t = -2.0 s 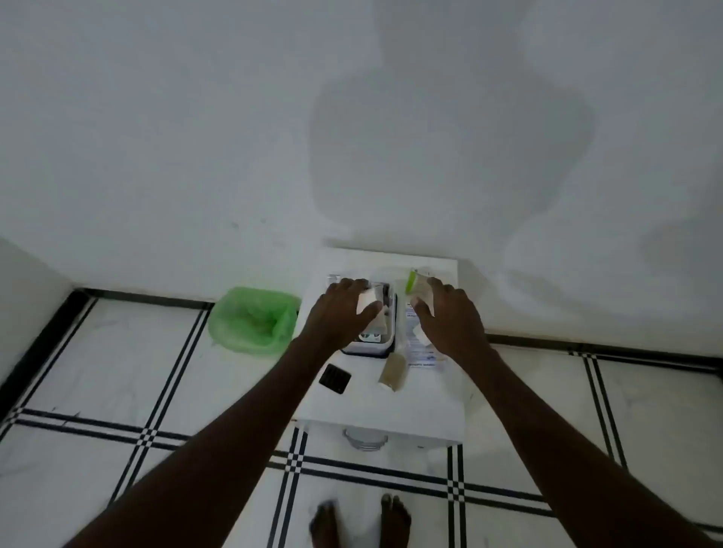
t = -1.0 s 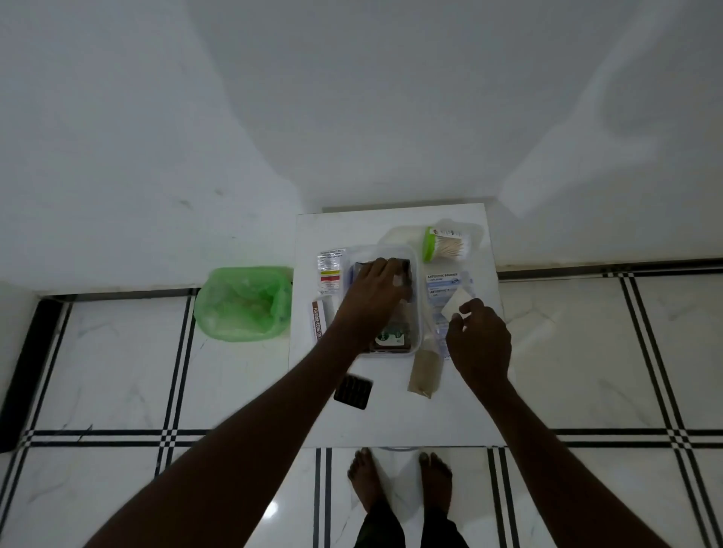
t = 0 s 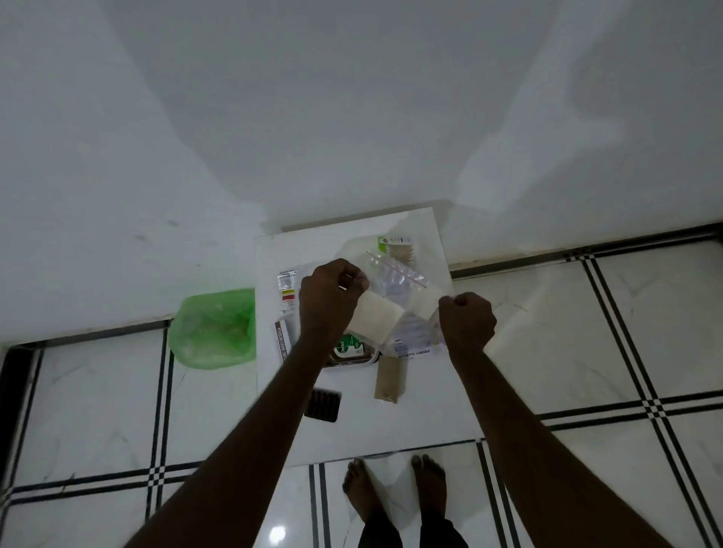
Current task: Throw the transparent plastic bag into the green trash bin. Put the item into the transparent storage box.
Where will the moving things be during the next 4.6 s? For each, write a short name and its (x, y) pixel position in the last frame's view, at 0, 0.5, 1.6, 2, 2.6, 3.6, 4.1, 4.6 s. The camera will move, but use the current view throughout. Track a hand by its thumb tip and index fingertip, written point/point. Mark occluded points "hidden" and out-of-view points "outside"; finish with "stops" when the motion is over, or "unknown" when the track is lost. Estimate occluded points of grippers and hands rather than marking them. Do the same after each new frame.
transparent zip plastic bag: (382, 299) (243, 288) (201, 343) hidden hidden hidden hidden hidden
small white wrapper: (427, 302) (316, 288) hidden hidden hidden hidden hidden hidden
beige bandage roll: (390, 379) (390, 379) hidden hidden hidden (388, 367) (319, 328) (318, 328)
black blister pack: (322, 404) (322, 404) (322, 404) (322, 404) (322, 404) (322, 404) (328, 406) (284, 374)
left hand: (364, 277)/(360, 277) (208, 282)/(208, 282) (190, 354)/(193, 349) (146, 336)/(157, 332) (193, 283)/(222, 274) (310, 322)/(325, 322) (321, 415)/(323, 394) (282, 376)/(271, 380)
right hand: (449, 304)/(447, 311) (288, 256)/(291, 269) (204, 328)/(206, 329) (176, 316)/(181, 320) (224, 261)/(222, 265) (383, 388)/(397, 347) (305, 334)/(341, 296) (329, 338)/(329, 316)

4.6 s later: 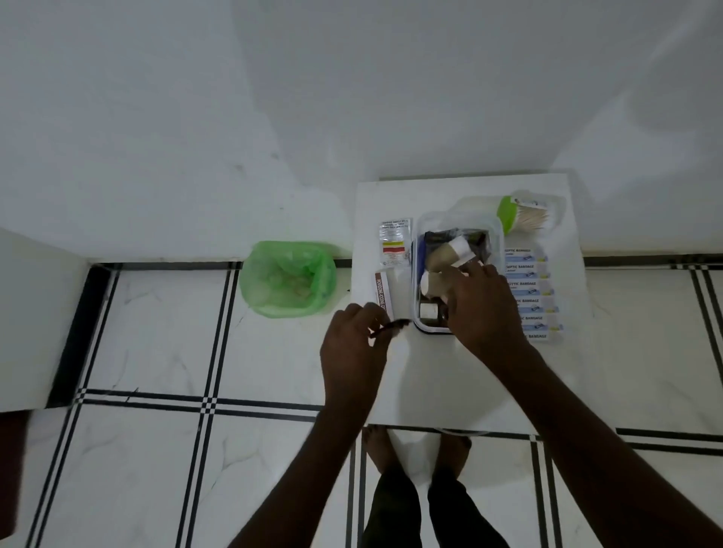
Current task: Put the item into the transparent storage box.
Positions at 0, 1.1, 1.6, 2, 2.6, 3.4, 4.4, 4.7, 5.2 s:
beige bandage roll: (438, 284) (439, 282) (457, 277) stops
cotton swab jar with green lid: (523, 216) (523, 216) (518, 216) (517, 209) (447, 251) (462, 237) stops
long white medicine carton: (391, 292) (391, 292) (391, 292) (391, 292) (397, 298) (440, 242) (488, 264) (485, 266) (486, 258)
left hand: (397, 328)/(385, 329) (425, 226)/(423, 248) (438, 227)/(440, 222) (439, 221)/(442, 214) (391, 253)/(393, 244) (446, 244)/(414, 211) (423, 263)/(435, 239) (433, 266)/(435, 239) (428, 267)/(434, 237)
right hand: (448, 297)/(448, 273) (449, 316)/(444, 280) (536, 226)/(538, 198) (524, 223)/(527, 187) (447, 271)/(446, 228) (474, 216)/(472, 216) (483, 244)/(502, 210) (485, 272)/(490, 231) (473, 288)/(490, 225)

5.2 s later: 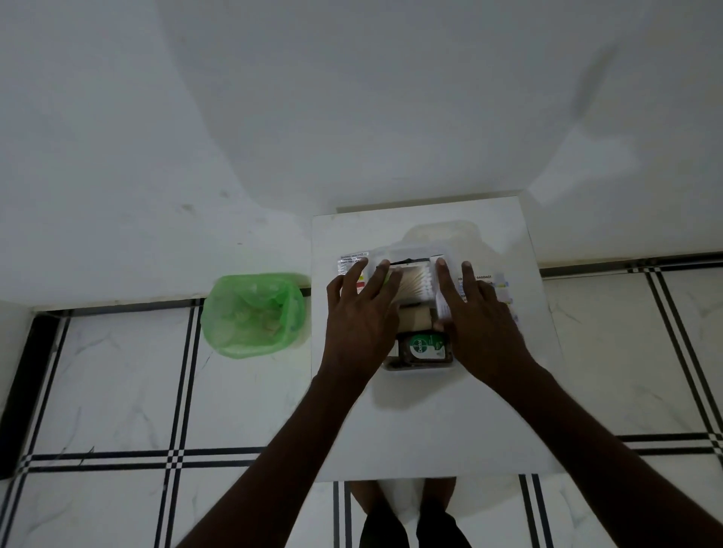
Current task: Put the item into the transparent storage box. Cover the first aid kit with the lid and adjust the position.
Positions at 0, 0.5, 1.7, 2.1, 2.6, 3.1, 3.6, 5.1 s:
silver pill strip with red and yellow label: (351, 267) (352, 276) (425, 325) (423, 332) (413, 359) (413, 359) (413, 359) hidden
strip of antiseptic bandages: (494, 289) (494, 289) (484, 311) (492, 328) (438, 288) (410, 308) (412, 308) hidden
left hand: (386, 307)/(391, 275) (347, 273)/(341, 258) (411, 298)/(412, 275) (406, 298)/(407, 295) (415, 285)/(409, 274) (403, 300)/(372, 263) (376, 310)/(360, 280) (382, 291)/(377, 285)
right hand: (435, 325)/(446, 259) (501, 302)/(499, 292) (462, 336)/(512, 308) (494, 318)/(514, 312) (450, 275)/(459, 270) (430, 281)/(442, 280) (456, 298)/(468, 270) (422, 298)/(426, 287)

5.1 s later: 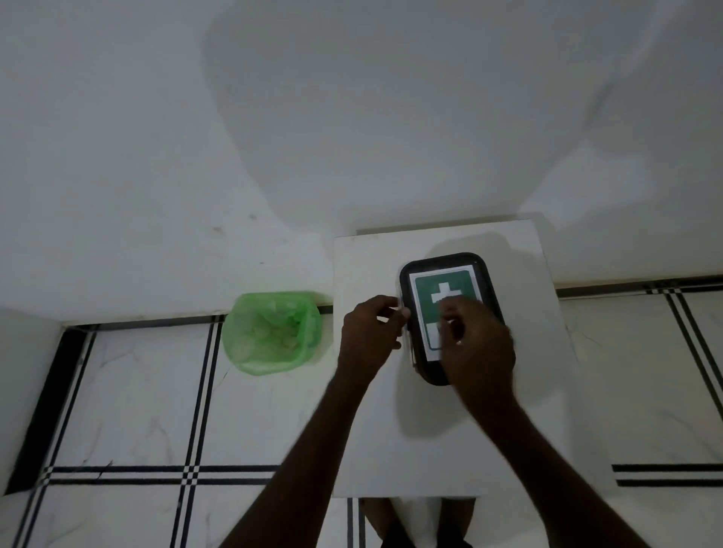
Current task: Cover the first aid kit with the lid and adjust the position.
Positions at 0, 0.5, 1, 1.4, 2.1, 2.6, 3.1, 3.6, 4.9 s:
black first aid lid: (452, 318) (445, 316) (447, 316) (445, 314) (446, 313) (446, 313) (447, 316) (448, 318) (453, 272)
left hand: (404, 310)/(399, 304) (412, 304)/(397, 285) (411, 328)/(403, 331) (419, 365)/(410, 366) (429, 370)/(410, 362) (406, 331)/(401, 334) (406, 261)/(403, 273) (406, 264)/(404, 272) (431, 280)/(420, 268)
right hand: (443, 317)/(447, 306) (490, 309)/(494, 306) (484, 327)/(493, 330) (485, 357)/(486, 362) (479, 358)/(483, 358) (483, 314)/(483, 317) (460, 245)/(466, 263) (460, 246)/(462, 265) (477, 269)/(476, 262)

